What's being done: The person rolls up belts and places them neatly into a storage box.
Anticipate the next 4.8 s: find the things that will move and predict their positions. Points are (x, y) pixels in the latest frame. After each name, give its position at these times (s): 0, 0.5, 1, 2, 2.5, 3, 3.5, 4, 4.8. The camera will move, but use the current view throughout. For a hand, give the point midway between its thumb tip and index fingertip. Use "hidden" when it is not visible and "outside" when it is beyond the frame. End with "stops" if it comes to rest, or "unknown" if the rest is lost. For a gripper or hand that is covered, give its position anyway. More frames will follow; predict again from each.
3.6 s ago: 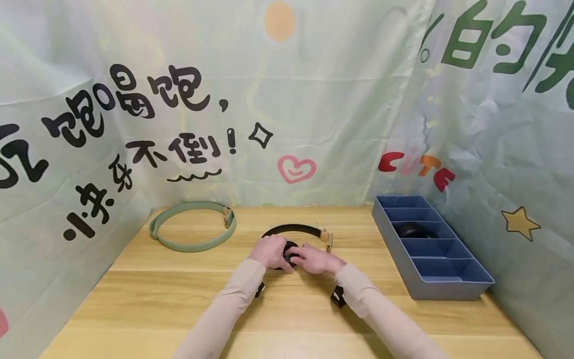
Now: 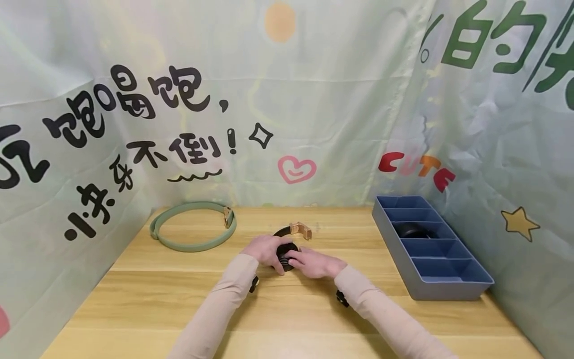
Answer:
black belt with gold buckle: (287, 253) (287, 252) (286, 251) (288, 251) (289, 252) (287, 247) (296, 242) (310, 236) (343, 232)
left hand: (294, 258) (296, 256) (292, 249) (297, 252) (297, 254) (298, 247) (304, 244) (318, 238) (345, 239)
right hand: (290, 261) (293, 260) (293, 259) (304, 246) (301, 247) (308, 242) (309, 241) (315, 233) (352, 239)

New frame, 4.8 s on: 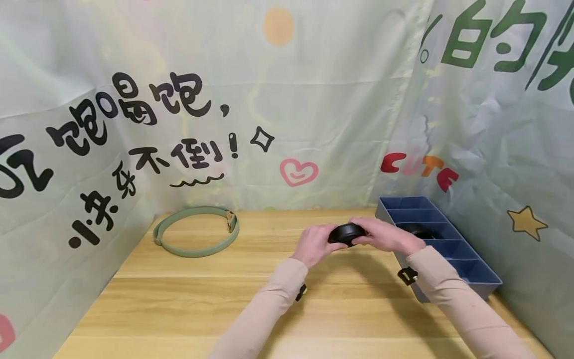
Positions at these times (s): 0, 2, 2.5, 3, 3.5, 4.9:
black belt with gold buckle: (346, 234) hidden (429, 248) (431, 252) (439, 249) (439, 249)
green belt with gold buckle: (196, 231) (196, 231) (196, 231) (196, 231) (196, 231) (227, 235)
left hand: (349, 241) (433, 298) (427, 295) (382, 274) (309, 249) (276, 236)

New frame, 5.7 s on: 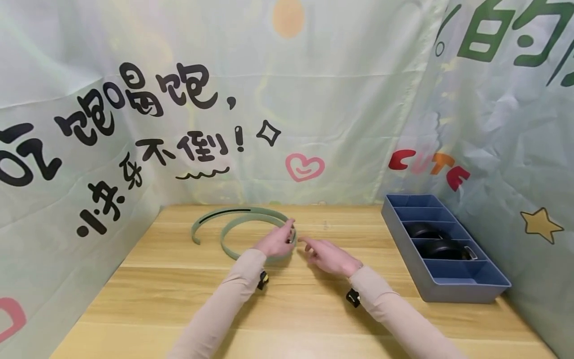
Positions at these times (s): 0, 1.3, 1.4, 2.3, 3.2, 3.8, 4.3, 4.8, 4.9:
green belt with gold buckle: (251, 234) (271, 240) (271, 239) (313, 226) (321, 229) stops
left hand: (298, 234) (295, 236) (286, 235) (263, 241) (298, 267) stops
right hand: (308, 252) (303, 255) (304, 265) (352, 240) (305, 266) (308, 269) (305, 265) stops

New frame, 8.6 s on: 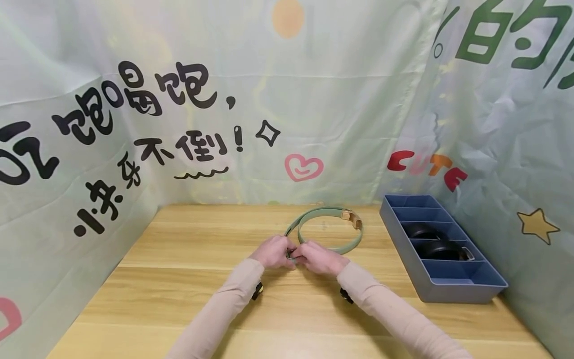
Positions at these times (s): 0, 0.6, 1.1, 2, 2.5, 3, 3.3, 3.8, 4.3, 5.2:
green belt with gold buckle: (321, 233) (320, 234) (318, 235) (315, 235) (315, 235) (312, 234) (308, 234) (308, 232) (308, 225) (309, 226)
left hand: (299, 265) (300, 264) (299, 263) (297, 262) (295, 263) (291, 262) (293, 261) (283, 258) (276, 268) (286, 270)
right hand: (298, 264) (297, 263) (297, 262) (298, 262) (294, 261) (291, 260) (290, 257) (312, 250) (354, 235) (292, 262)

